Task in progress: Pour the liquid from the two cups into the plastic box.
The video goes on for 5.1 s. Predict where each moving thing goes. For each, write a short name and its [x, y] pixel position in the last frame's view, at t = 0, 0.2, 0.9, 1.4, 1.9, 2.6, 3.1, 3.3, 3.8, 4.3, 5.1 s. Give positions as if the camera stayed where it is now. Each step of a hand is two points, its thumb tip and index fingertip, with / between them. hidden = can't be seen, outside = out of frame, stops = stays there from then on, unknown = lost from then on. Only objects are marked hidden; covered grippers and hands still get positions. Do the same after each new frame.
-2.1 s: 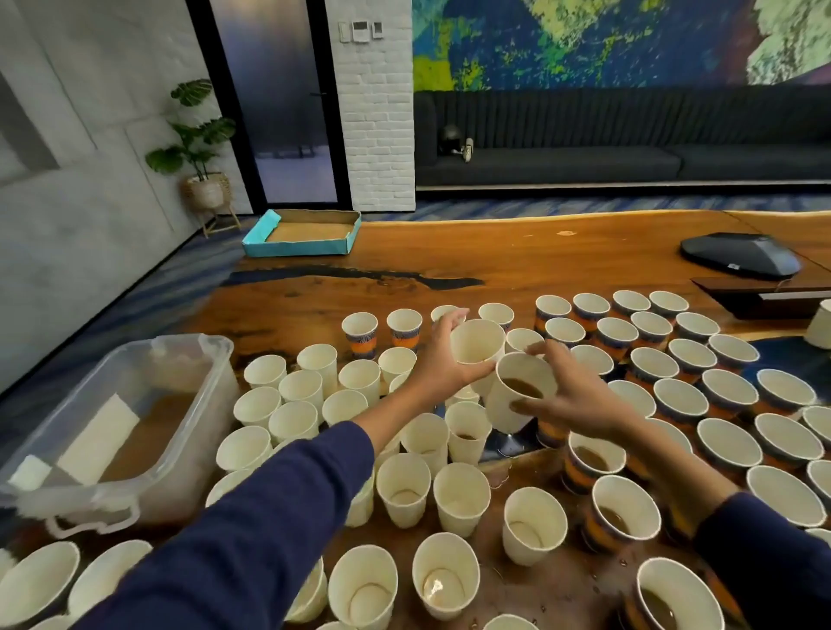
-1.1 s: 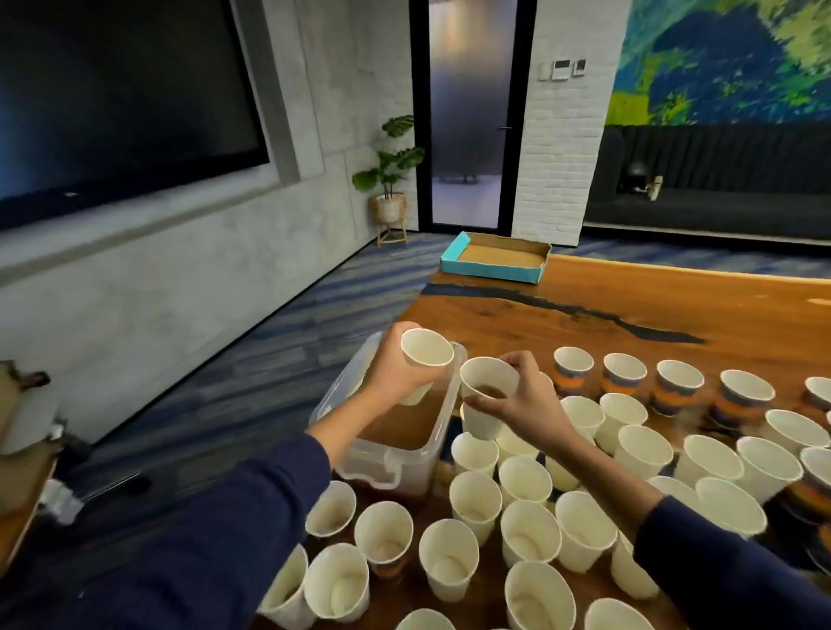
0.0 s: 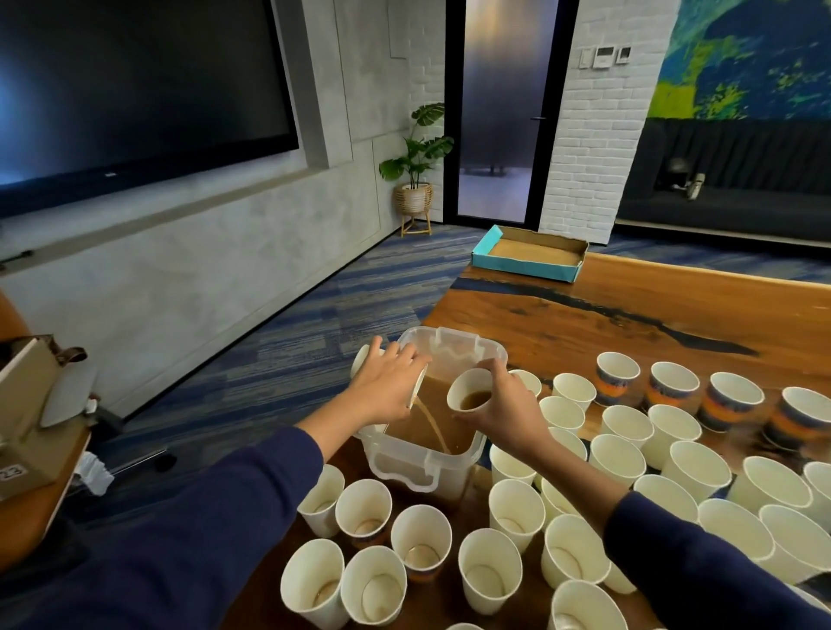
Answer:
white paper cup: [390, 377] [389, 377] [385, 386] [385, 388] [383, 387] [385, 385] [385, 385] [384, 385] [382, 382] [366, 352] [736, 442]
white paper cup: [474, 395] [468, 396] [459, 402] [456, 407] [458, 413] [478, 409] [479, 407] [478, 407] [478, 405] [488, 368] outside
left hand: [409, 400]/[428, 350] [405, 400]/[429, 353] [397, 413]/[422, 370] [395, 413]/[417, 374] [396, 409]/[413, 375] [400, 412]/[417, 380] [402, 411]/[416, 382] [401, 412]/[419, 380] [398, 413]/[414, 379] [390, 381]/[411, 334] [766, 483]/[764, 391]
right hand: [445, 412]/[471, 361] [443, 413]/[465, 363] [439, 417]/[448, 367] [436, 424]/[438, 373] [438, 438]/[441, 391] [436, 432]/[434, 394] [441, 436]/[438, 398] [437, 435]/[434, 393] [442, 430]/[434, 385] [478, 445]/[452, 388] outside

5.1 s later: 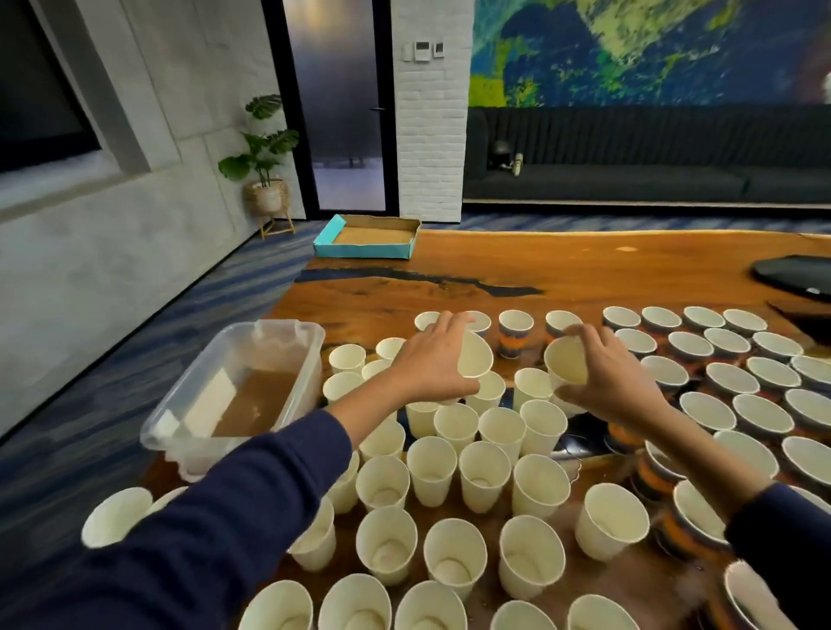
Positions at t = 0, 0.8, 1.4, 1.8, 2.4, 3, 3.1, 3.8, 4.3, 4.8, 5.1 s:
white paper cup: [465, 357] [582, 462] [579, 461] [579, 461] [579, 461] [579, 461] hidden hidden hidden hidden hidden
white paper cup: [569, 368] [623, 480] [631, 483] [631, 483] [631, 483] hidden hidden hidden hidden hidden hidden
white paper cup: [541, 427] [541, 427] [541, 427] [544, 424] [549, 405] [445, 346] [407, 344] [212, 381] [199, 385] [191, 382] [191, 383]
blue and orange patterned paper cup: hidden [643, 413] [643, 413] [631, 415] [622, 383] [497, 322] [456, 320] [292, 361] [278, 367] [268, 364] [267, 365]
left hand: [482, 381]/[478, 314] [600, 471]/[591, 413] [551, 441]/[552, 399] [557, 444]/[549, 388] [565, 414]/[538, 369] [467, 338]/[430, 320] [423, 334]/[393, 317] [233, 393]/[220, 345] [218, 400]/[220, 346] [209, 398]/[219, 346] [206, 397]/[219, 346]
right hand: [550, 392]/[565, 327] [608, 480]/[612, 416] [621, 417]/[658, 389] [612, 427]/[641, 396] [597, 396]/[627, 356] [468, 334]/[506, 296] [429, 331]/[467, 296] [288, 382]/[293, 330] [276, 387]/[261, 337] [264, 385]/[239, 344] [279, 414]/[245, 375]

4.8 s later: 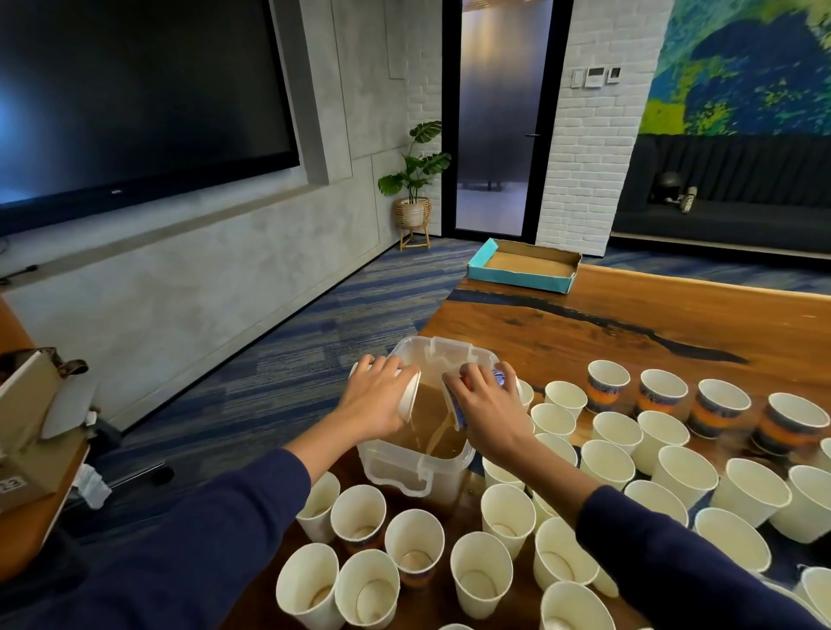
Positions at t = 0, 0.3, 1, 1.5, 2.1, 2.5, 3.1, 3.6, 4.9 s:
white paper cup: [390, 390] [390, 390] [385, 387] [372, 381] [379, 373] [380, 375] [429, 367] [577, 405] [796, 545]
blue and orange patterned paper cup: [475, 394] [469, 393] [463, 382] [481, 373] [485, 360] [488, 355] [522, 372] [701, 405] outside
left hand: [405, 409]/[420, 362] [403, 408]/[420, 361] [400, 406]/[418, 360] [388, 402]/[404, 354] [395, 394]/[409, 345] [396, 395]/[410, 347] [449, 391]/[430, 337] [596, 424]/[570, 346] [830, 562]/[801, 485]
right hand: [458, 411]/[442, 365] [463, 442]/[440, 396] [462, 451]/[432, 404] [477, 434]/[443, 389] [481, 428]/[443, 374] [491, 425]/[450, 370] [499, 392]/[508, 333] [667, 427]/[703, 360] outside

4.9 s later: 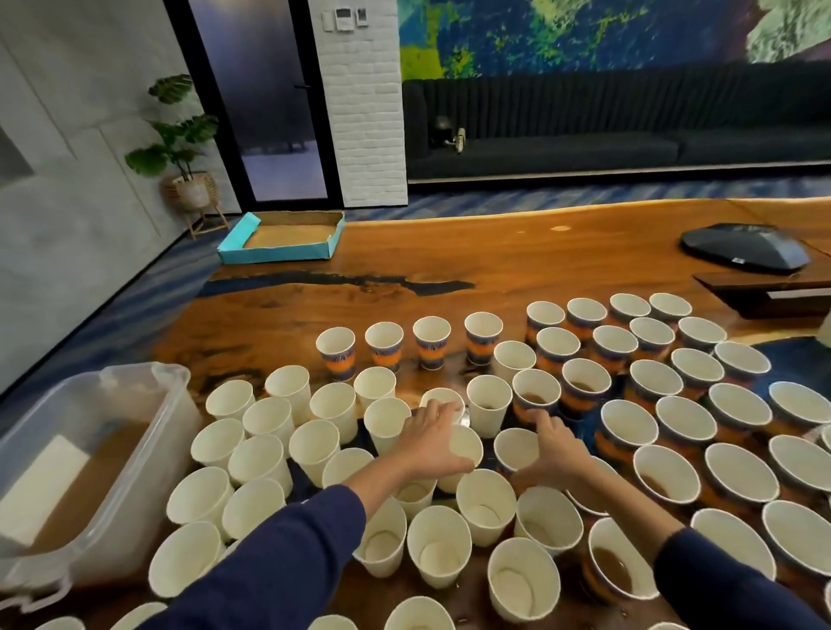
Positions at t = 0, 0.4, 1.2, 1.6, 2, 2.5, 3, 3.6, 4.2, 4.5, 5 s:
white paper cup: [488, 404] [488, 404] [491, 399] [481, 375] [397, 343] [169, 395] outside outside stops
blue and orange patterned paper cup: [535, 396] [535, 396] [533, 401] [526, 370] [456, 338] [257, 364] [144, 421] [116, 436] [116, 441] [117, 442] [129, 440]
left hand: [475, 461]/[461, 400] [490, 416]/[471, 377] [502, 409]/[477, 371] [503, 382]/[469, 346] [415, 336]/[382, 305] [184, 377]/[154, 348] [33, 482]/[10, 435] outside outside outside outside
right hand: [497, 478]/[521, 408] [518, 408]/[545, 368] [520, 404]/[550, 372] [503, 375]/[543, 348] [424, 339]/[474, 305] [193, 375]/[264, 320] [84, 455]/[131, 394] [55, 474]/[85, 396] [52, 478]/[58, 415] [52, 487]/[48, 423] [68, 485]/[44, 429]

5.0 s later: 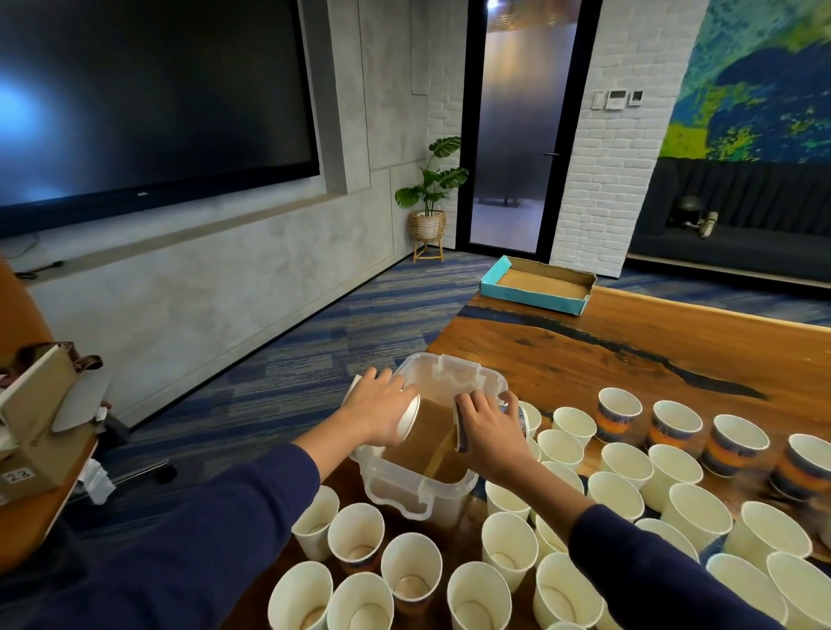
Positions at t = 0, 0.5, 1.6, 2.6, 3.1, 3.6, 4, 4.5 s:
white paper cup: [388, 408] [383, 409] [383, 407] [626, 505] [690, 620] [660, 627] [662, 622] outside
blue and orange patterned paper cup: [483, 422] [473, 421] [479, 392] [750, 540] outside outside outside outside
left hand: [401, 429]/[416, 383] [393, 429]/[412, 386] [396, 425]/[413, 381] [660, 551]/[653, 448] outside/[748, 571] outside/[704, 577] outside/[707, 572] outside
right hand: [453, 438]/[449, 390] [450, 432]/[440, 393] [498, 476]/[458, 418] [733, 575]/[731, 464] outside outside/[812, 554] outside/[817, 613] outside

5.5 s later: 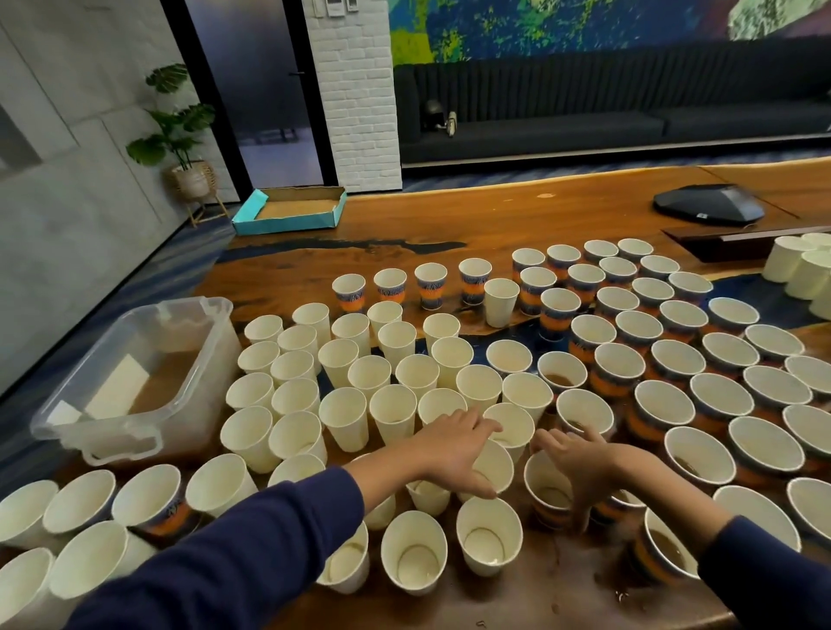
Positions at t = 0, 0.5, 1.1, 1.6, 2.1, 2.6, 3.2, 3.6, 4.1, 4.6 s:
white paper cup: [487, 470] [507, 432] [507, 432] [507, 432] [507, 432] [507, 432] hidden hidden hidden hidden
blue and orange patterned paper cup: [561, 377] [561, 377] [561, 377] [562, 363] [488, 298] [273, 291] [91, 353] [64, 377] [53, 376] [46, 369]
blue and orange patterned paper cup: [583, 417] [583, 417] [583, 417] [586, 400] [537, 317] [343, 293] [185, 323] [177, 338] [179, 337] [174, 330]
left hand: [498, 485]/[505, 415] [525, 400]/[518, 372] [567, 390]/[559, 343] [576, 377]/[553, 343] [504, 301]/[479, 273] [300, 281]/[298, 263] [148, 341]/[109, 314] [125, 380]/[91, 347] [117, 382]/[97, 331] [108, 381]/[90, 321]
right hand: [565, 524]/[526, 435] [564, 416]/[559, 370] [563, 434]/[581, 388] [573, 419]/[587, 367] [521, 336]/[533, 281] [327, 307]/[355, 260] [173, 348]/[192, 294] [170, 364]/[179, 306] [164, 361]/[155, 304] [142, 359]/[121, 311]

